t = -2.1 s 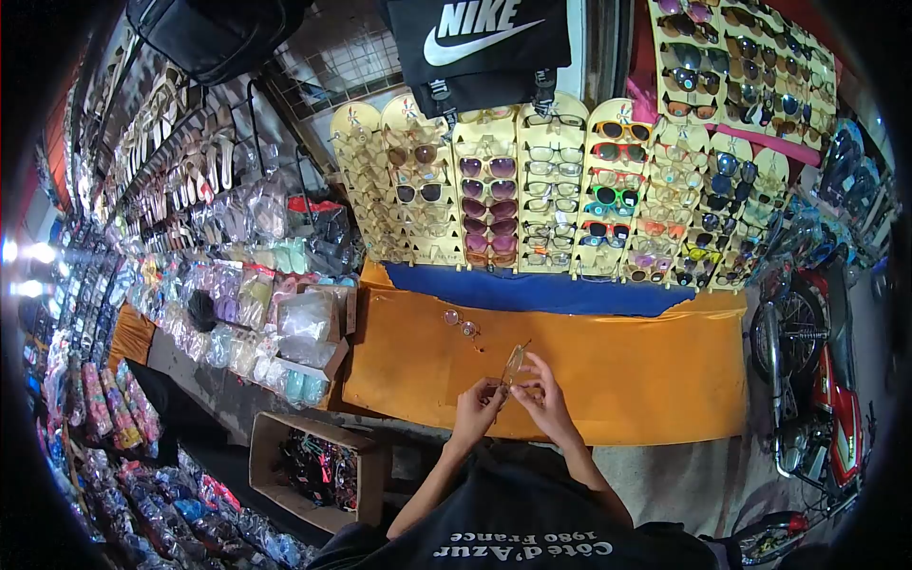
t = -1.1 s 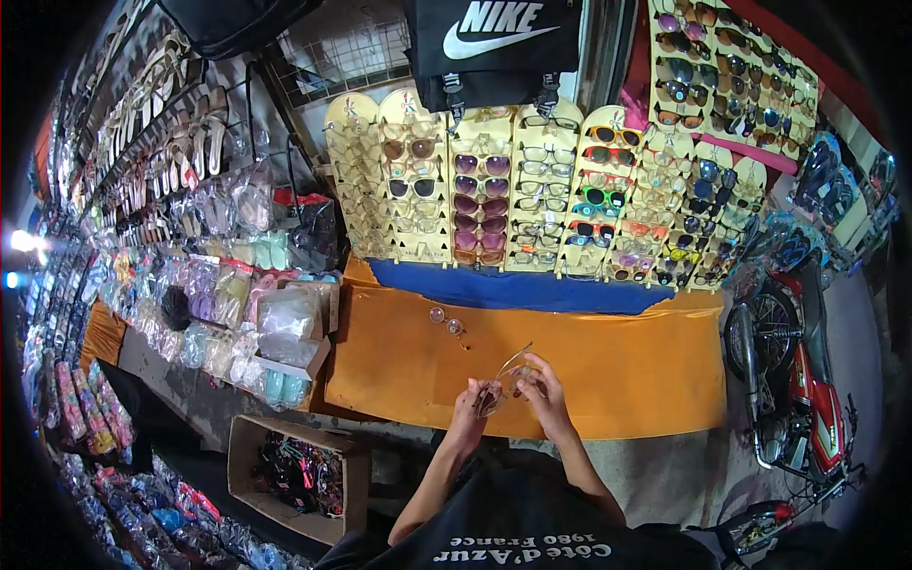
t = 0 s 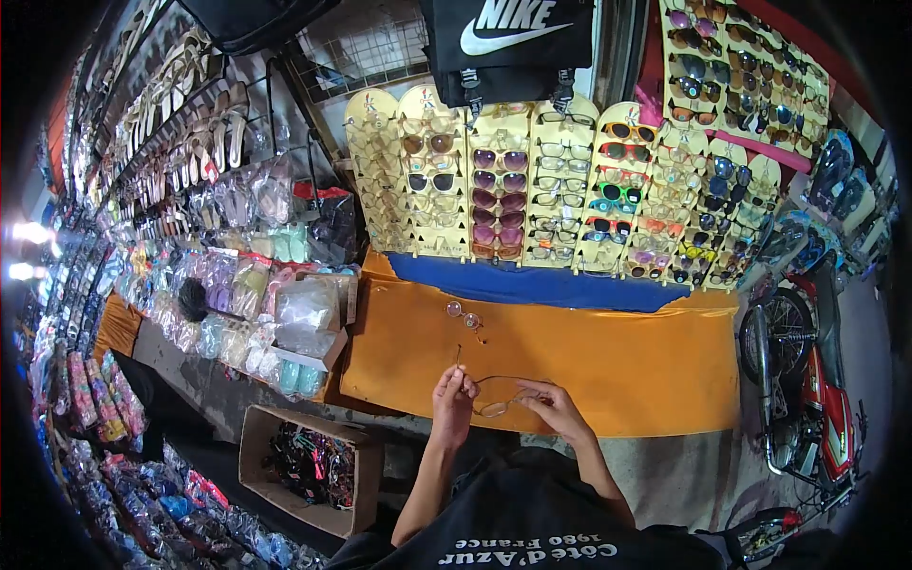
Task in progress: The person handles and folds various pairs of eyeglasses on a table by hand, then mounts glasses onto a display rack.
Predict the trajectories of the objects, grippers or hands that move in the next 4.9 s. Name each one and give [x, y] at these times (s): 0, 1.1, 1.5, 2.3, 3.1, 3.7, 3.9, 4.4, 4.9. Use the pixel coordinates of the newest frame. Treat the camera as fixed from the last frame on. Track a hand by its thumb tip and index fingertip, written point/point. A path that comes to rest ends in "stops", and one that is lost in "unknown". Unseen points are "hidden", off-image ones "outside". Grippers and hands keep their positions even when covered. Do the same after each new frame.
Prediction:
clear-framed eyeglasses: [510, 402] [480, 392] [493, 390] [435, 331] [398, 316] [415, 291] [425, 273] [426, 260] [435, 245]
left hand: [457, 373]/[464, 370] [480, 389]/[483, 384] [501, 401]/[503, 394] [407, 320]/[414, 323] [372, 297]/[377, 297] [389, 279]/[393, 279] [399, 260]/[402, 260] [402, 248]/[405, 247] [409, 233]/[411, 236]
right hand: [524, 402]/[518, 386] [515, 385]/[515, 369] [518, 376]/[514, 370] [458, 312]/[463, 302] [431, 296]/[432, 297] [436, 280]/[438, 284] [450, 261]/[454, 264] [449, 248]/[453, 252] [461, 237]/[465, 241]

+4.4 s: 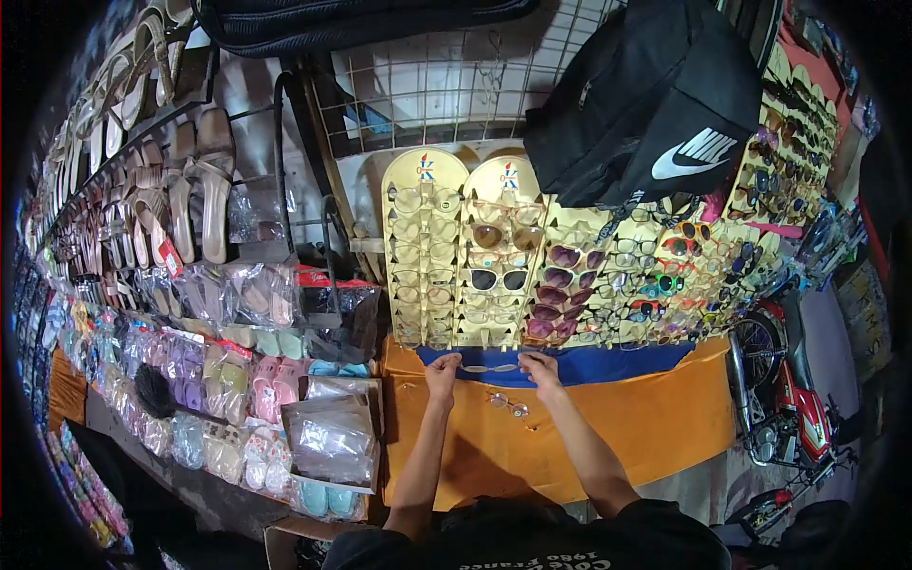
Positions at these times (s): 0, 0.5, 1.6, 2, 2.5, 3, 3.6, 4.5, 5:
clear-framed eyeglasses: [489, 368] [489, 345] [487, 337] stops
thin reddish-framed eyeglasses: [509, 405] [509, 405] [509, 405] [512, 405] [507, 405] [542, 463] [598, 465] [659, 471] [657, 468]
left hand: [458, 356]/[460, 354] [460, 334]/[462, 337] [460, 340]/[461, 331] [456, 413]/[460, 409] [448, 449]/[452, 444] [495, 458]/[497, 455] [576, 465]/[574, 461] [644, 474]/[646, 460] [636, 476]/[631, 473]
right hand: [518, 355]/[519, 356] [518, 334]/[522, 337] [525, 351]/[522, 345] [520, 430]/[521, 407] [511, 432]/[508, 421] [563, 467]/[559, 465] [622, 467]/[621, 467] [673, 470]/[675, 464] [678, 460]/[683, 454]

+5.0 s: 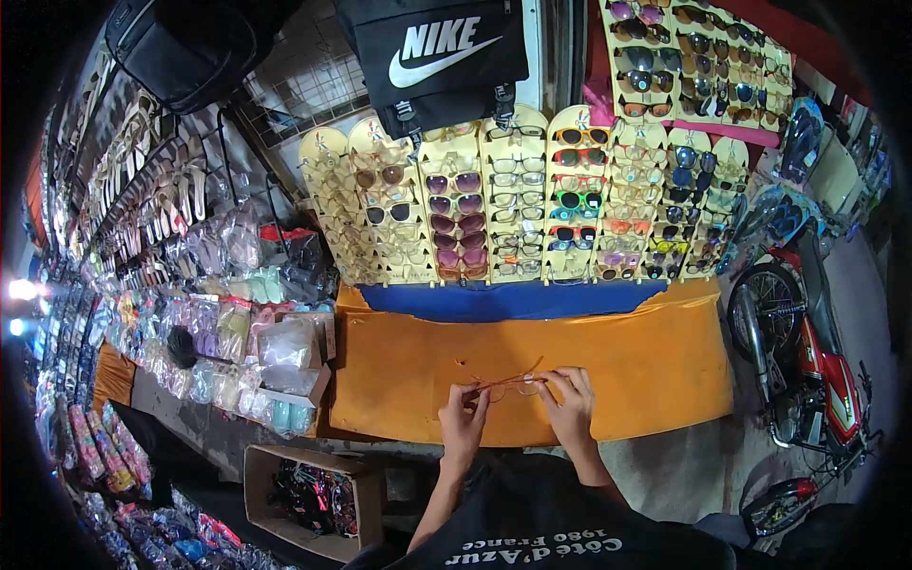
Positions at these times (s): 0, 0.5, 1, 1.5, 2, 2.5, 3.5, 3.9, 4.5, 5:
thin reddish-framed eyeglasses: [510, 388] [503, 388] [513, 388] [521, 391] [494, 386] [423, 362] [390, 308] [401, 294] [401, 294] [397, 286]
left hand: [486, 393]/[477, 387] [483, 400]/[476, 398] [488, 400]/[481, 399] [488, 386]/[484, 398] [457, 382]/[462, 389] [390, 362]/[396, 359] [368, 308]/[371, 313] [382, 291]/[381, 297] [380, 291]/[379, 298] [375, 284]/[375, 291]
right hand: [541, 385]/[546, 377] [538, 381]/[543, 372] [541, 377]/[553, 375] [557, 376]/[562, 386] [531, 367]/[529, 376] [458, 353]/[456, 356] [415, 308]/[420, 313] [424, 291]/[429, 297] [426, 292]/[430, 297] [424, 285]/[427, 289]

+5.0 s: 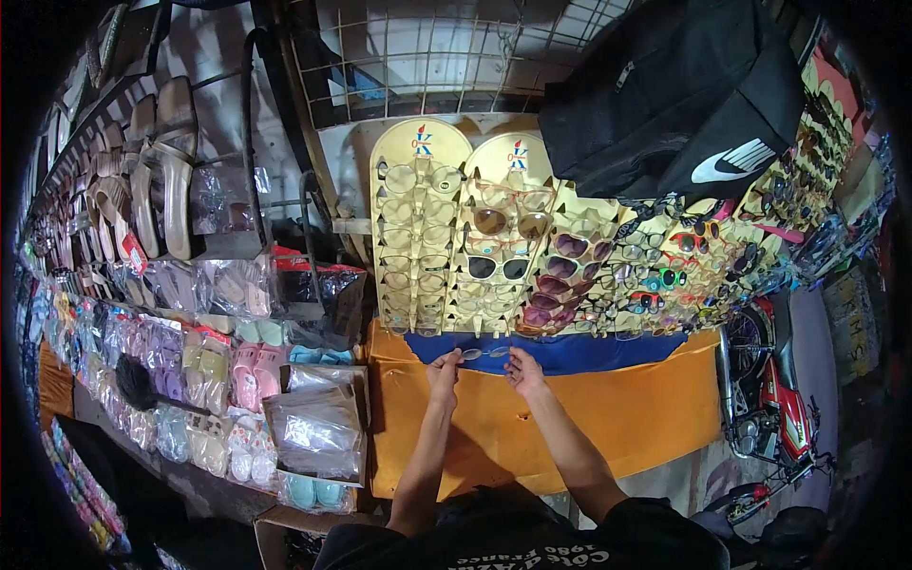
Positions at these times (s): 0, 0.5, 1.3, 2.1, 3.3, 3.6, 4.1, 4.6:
thin reddish-framed eyeglasses: [484, 352] [488, 355] [479, 333] stops
left hand: [458, 350]/[459, 360] [461, 353]/[463, 361] [453, 324]/[457, 334] [462, 391]/[464, 402] [596, 414]/[595, 417] [610, 392]/[607, 394] [637, 325]/[633, 324] [665, 227]/[650, 215]
right hand: [511, 348]/[514, 353] [514, 350]/[517, 355] [507, 326]/[508, 333] [526, 405]/[523, 408] [637, 401]/[635, 397] [658, 372]/[656, 367] [681, 322]/[679, 313] [695, 247]/[698, 232]

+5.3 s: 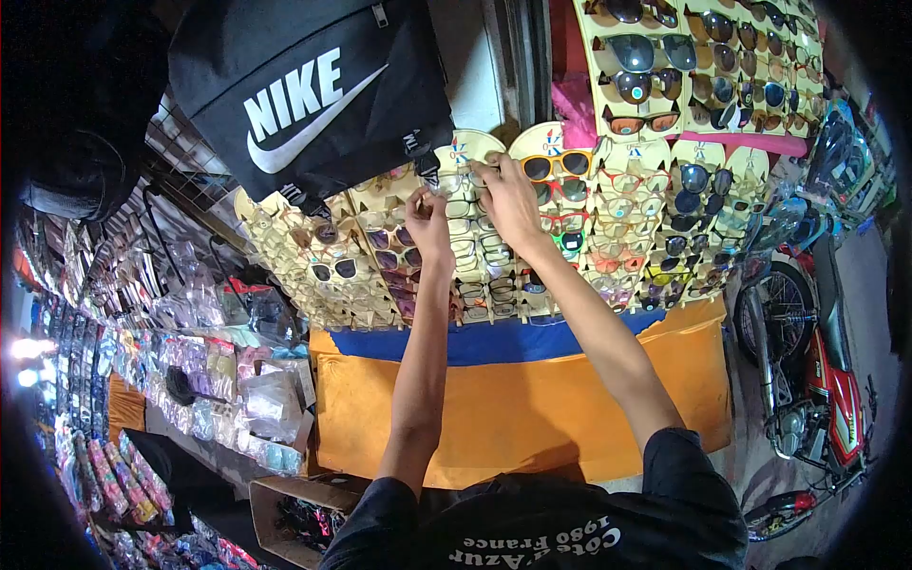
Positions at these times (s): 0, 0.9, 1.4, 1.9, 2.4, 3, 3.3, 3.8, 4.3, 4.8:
left hand: [441, 194]/[430, 192] [452, 231]/[440, 223] [451, 240]/[437, 226] [454, 261]/[436, 243] [453, 252]/[442, 245] [454, 274]/[440, 260] [454, 280]/[445, 266] [460, 281]/[451, 265] [457, 281]/[450, 268] [463, 299]/[457, 283]
right hand: [491, 189]/[481, 164] [507, 244]/[511, 217] [505, 244]/[505, 216] [514, 262]/[518, 230] [510, 253]/[515, 232] [513, 270]/[519, 249] [510, 274]/[514, 252] [509, 270]/[512, 249] [510, 269]/[511, 255] [510, 292]/[511, 262]

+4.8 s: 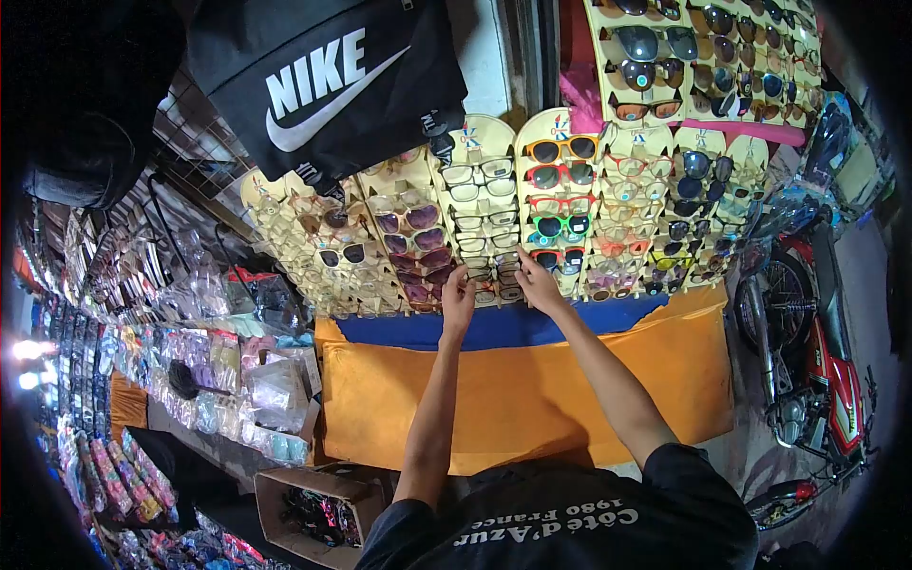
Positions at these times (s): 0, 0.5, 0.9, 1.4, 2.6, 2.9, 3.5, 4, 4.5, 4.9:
left hand: [472, 281]/[465, 266] [473, 283]/[460, 267] [474, 284]/[463, 265] [474, 294]/[463, 273] [476, 290]/[467, 281] [477, 298]/[468, 290] [476, 305]/[470, 296] [478, 306]/[472, 299] [480, 314]/[474, 306] [483, 327]/[473, 313]
right hand: [518, 274]/[519, 245] [519, 283]/[524, 259] [515, 280]/[520, 254] [521, 289]/[520, 262] [515, 284]/[520, 274] [516, 292]/[520, 281] [527, 296]/[531, 285] [519, 303]/[521, 295] [519, 308]/[521, 300] [518, 312]/[523, 300]

